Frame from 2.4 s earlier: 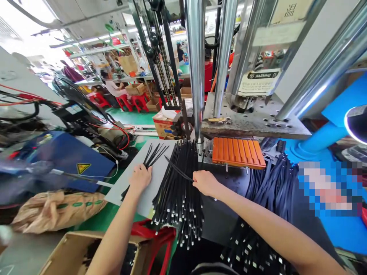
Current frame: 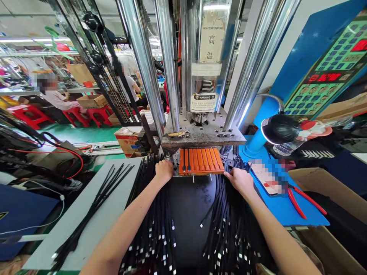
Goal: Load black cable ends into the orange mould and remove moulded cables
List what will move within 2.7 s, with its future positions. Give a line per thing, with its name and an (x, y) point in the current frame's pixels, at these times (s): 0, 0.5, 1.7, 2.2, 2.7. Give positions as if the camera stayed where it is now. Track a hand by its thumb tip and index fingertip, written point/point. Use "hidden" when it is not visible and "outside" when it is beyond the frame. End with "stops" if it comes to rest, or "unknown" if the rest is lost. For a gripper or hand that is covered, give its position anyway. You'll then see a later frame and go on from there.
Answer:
single black cable: hidden (214, 171) (199, 167) (197, 163) (197, 163)
single black cable: hidden (180, 158) (192, 175) (192, 168) (192, 163)
left hand: (168, 165)/(168, 166) (188, 165)/(186, 167) (194, 182)/(200, 173) unknown
right hand: (225, 173)/(231, 177) (216, 178)/(217, 182) (197, 156)/(196, 159) (196, 155)/(196, 157) (226, 163)/(227, 168)

